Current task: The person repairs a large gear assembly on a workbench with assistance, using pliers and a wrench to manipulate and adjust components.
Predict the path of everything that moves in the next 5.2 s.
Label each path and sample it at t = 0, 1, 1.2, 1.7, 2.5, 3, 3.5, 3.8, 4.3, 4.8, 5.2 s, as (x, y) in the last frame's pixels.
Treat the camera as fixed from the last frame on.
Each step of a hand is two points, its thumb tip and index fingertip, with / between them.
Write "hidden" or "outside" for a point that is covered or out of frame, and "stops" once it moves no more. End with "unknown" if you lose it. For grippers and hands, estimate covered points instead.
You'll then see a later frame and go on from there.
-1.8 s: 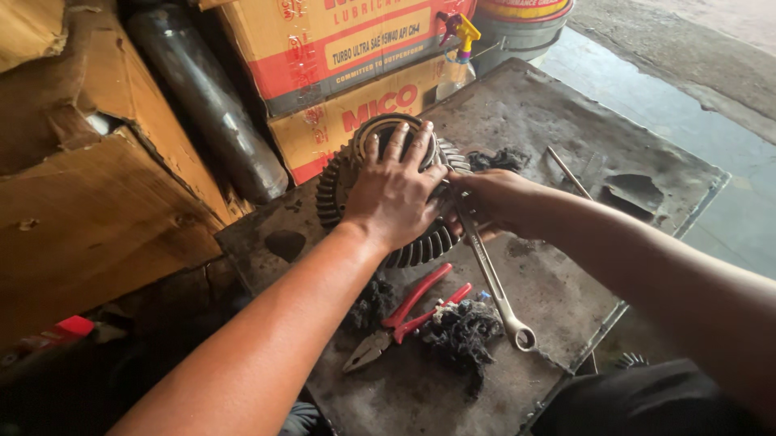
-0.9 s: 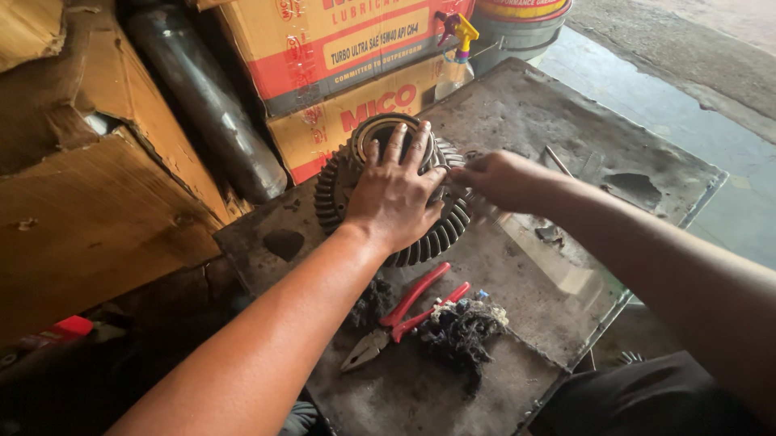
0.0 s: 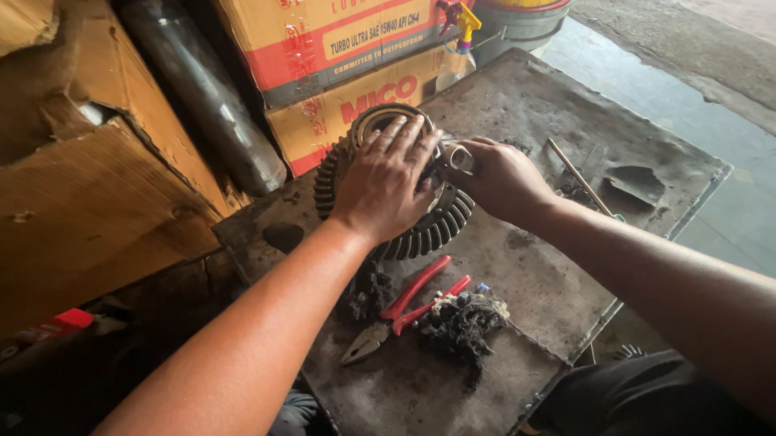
long steel ring wrench: (536, 191) (531, 184) (539, 185) (541, 170) (524, 226) (545, 152) (536, 197) (505, 238) (537, 154) (539, 185) (537, 194)
left hand: (441, 182)/(436, 125) (442, 185)/(445, 129) (443, 192)/(446, 147) (438, 194)/(437, 158) (441, 199)/(437, 162) (442, 197)/(436, 164) (440, 203)/(438, 159) (441, 202)/(436, 160) (445, 201)/(439, 168) (448, 203)/(446, 158) (449, 200)/(453, 141)
right hand: (439, 171)/(446, 155) (441, 179)/(453, 154) (442, 182)/(460, 165) (451, 164)/(462, 160) (457, 166)/(449, 188) (452, 152)/(468, 160) (458, 161)/(465, 183) (453, 177)/(447, 195) (451, 156)/(471, 167) (462, 153)/(468, 173) (470, 151)/(465, 169)

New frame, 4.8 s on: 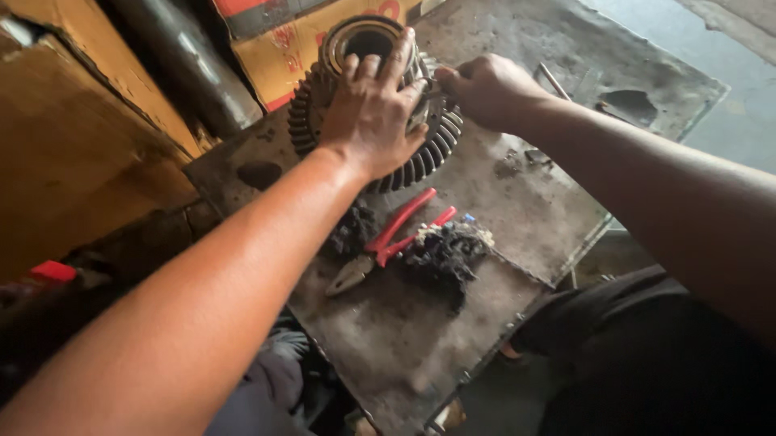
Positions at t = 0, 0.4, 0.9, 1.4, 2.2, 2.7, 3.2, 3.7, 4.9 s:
long steel ring wrench: (519, 107) (517, 117) (512, 67) (460, 162) (516, 56) (521, 61) (504, 142) (491, 98) (514, 108)
left hand: (421, 129)/(419, 78) (423, 126)/(426, 57) (423, 126)/(419, 76) (418, 132)/(419, 75) (422, 127)/(416, 80) (425, 128)/(416, 77) (425, 126)/(418, 73) (419, 114)/(406, 44) (424, 105)/(394, 34)
right hand: (437, 72)/(444, 98) (445, 69)/(440, 92) (430, 70)/(452, 77) (429, 90)/(423, 108) (427, 64)/(448, 68) (434, 60)/(455, 66) (430, 74)/(439, 103) (418, 63)/(428, 53) (423, 90)/(421, 59)

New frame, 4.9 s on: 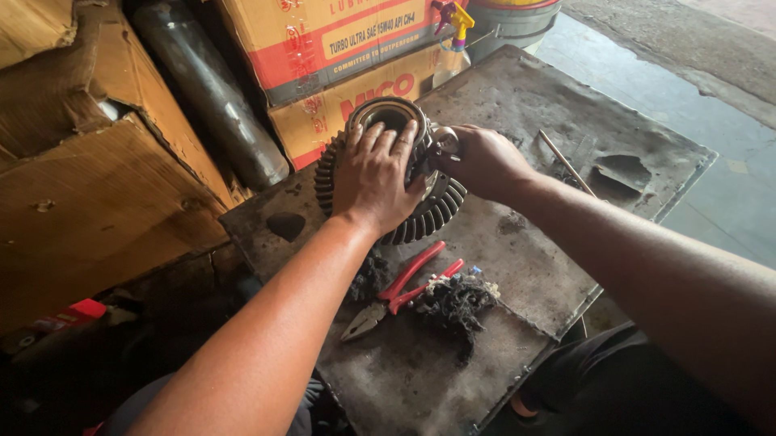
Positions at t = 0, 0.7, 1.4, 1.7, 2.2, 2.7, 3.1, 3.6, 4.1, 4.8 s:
long steel ring wrench: (513, 179) (515, 174) (519, 149) (513, 122) (495, 229) (514, 150) (518, 166) (512, 217) (507, 221) (515, 201)
left hand: (433, 175)/(409, 117) (431, 184)/(441, 133) (435, 196)/(429, 152) (436, 198)/(424, 152) (438, 200)/(423, 152) (425, 192)/(425, 152) (418, 192)/(425, 158) (419, 188)/(428, 157) (429, 183)/(430, 154) (430, 181)/(433, 148)
right hand: (433, 162)/(431, 137) (430, 162)/(445, 144) (439, 153)/(448, 149) (431, 146)/(442, 140) (441, 165)/(434, 186) (443, 150)/(452, 155) (437, 160)/(451, 166) (441, 180)/(446, 192) (435, 167)/(444, 185) (439, 157)/(452, 168)

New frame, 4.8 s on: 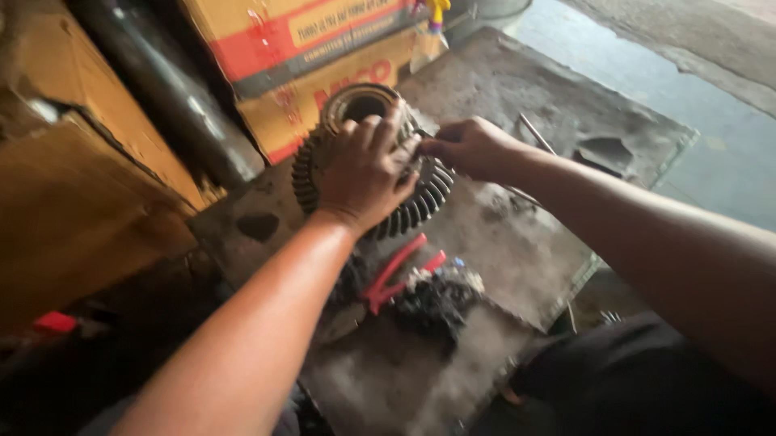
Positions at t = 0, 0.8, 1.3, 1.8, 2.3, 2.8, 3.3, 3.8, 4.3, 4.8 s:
long steel ring wrench: (503, 188) (511, 149) (510, 109) (510, 107) (507, 116) (521, 168) (511, 103) (507, 120) (519, 138) (480, 202)
left hand: (415, 169)/(416, 134) (420, 167)/(415, 142) (416, 172)/(407, 150) (416, 167)/(413, 137) (413, 168)/(404, 147) (414, 170)/(405, 152) (417, 176)/(409, 140) (417, 181)/(413, 132) (413, 172)/(415, 134) (409, 171)/(418, 120)
right hand: (424, 143)/(437, 154) (428, 137)/(442, 139) (416, 130)/(443, 129) (424, 118)/(446, 124) (417, 121)/(438, 125) (435, 141)/(449, 154) (441, 126)/(467, 119) (438, 126)/(463, 125) (438, 141)/(463, 149) (433, 127)/(429, 155)

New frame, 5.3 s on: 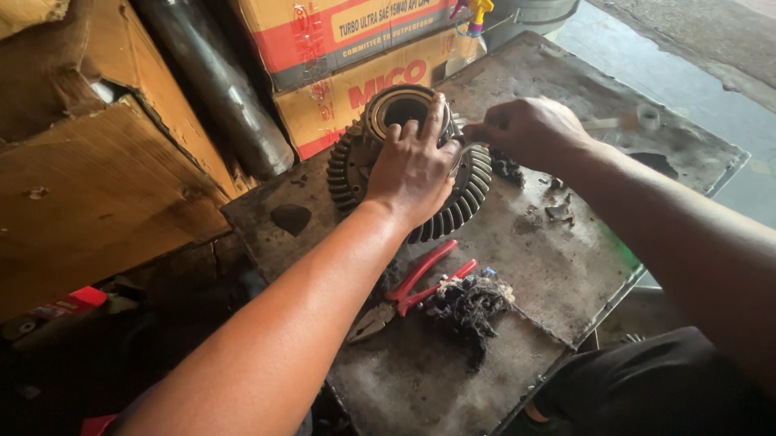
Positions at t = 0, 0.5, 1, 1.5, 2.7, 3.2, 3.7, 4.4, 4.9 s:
long steel ring wrench: (557, 128) (544, 210) (543, 198) (558, 128) (560, 167) (553, 206) (549, 221) (554, 213) (554, 213)
left hand: (443, 176)/(446, 143) (441, 179)/(447, 139) (440, 178)/(446, 141) (446, 178)/(446, 145) (447, 175)/(451, 142) (443, 171)/(449, 109) (440, 165)/(427, 109) (389, 113)/(396, 110) (386, 126)/(377, 118)
right hand: (469, 132)/(489, 138) (478, 156)/(472, 162) (467, 150)/(466, 164) (459, 135)/(483, 145) (481, 170)/(503, 170) (515, 172)/(524, 186) (516, 190)/(527, 188) (444, 134)/(457, 139) (450, 125)/(441, 121)

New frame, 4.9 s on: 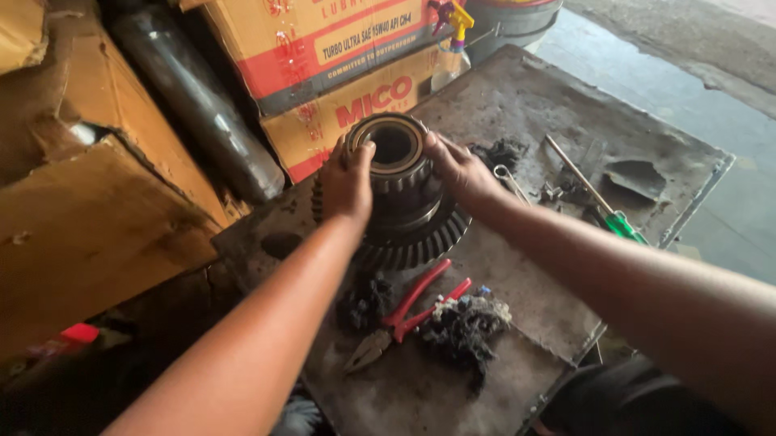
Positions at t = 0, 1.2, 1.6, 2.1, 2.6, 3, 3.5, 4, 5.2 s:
long steel ring wrench: (535, 214) (535, 214) (535, 214) (535, 214) (535, 214) (535, 214) (535, 214) (535, 214) (535, 189)
left hand: (368, 145)/(360, 137) (379, 146)/(357, 127) (380, 146)/(362, 128) (379, 139)/(360, 130) (350, 138)/(349, 140) (349, 136)/(343, 141) (350, 138)/(349, 144) (354, 138)/(351, 144) (420, 163)/(410, 128)
right hand: (431, 142)/(424, 137) (407, 147)/(397, 127) (409, 145)/(401, 125) (403, 138)/(404, 114) (414, 134)/(423, 143) (424, 136)/(422, 135) (430, 140)/(426, 147) (427, 132)/(428, 143) (503, 148)/(499, 147)

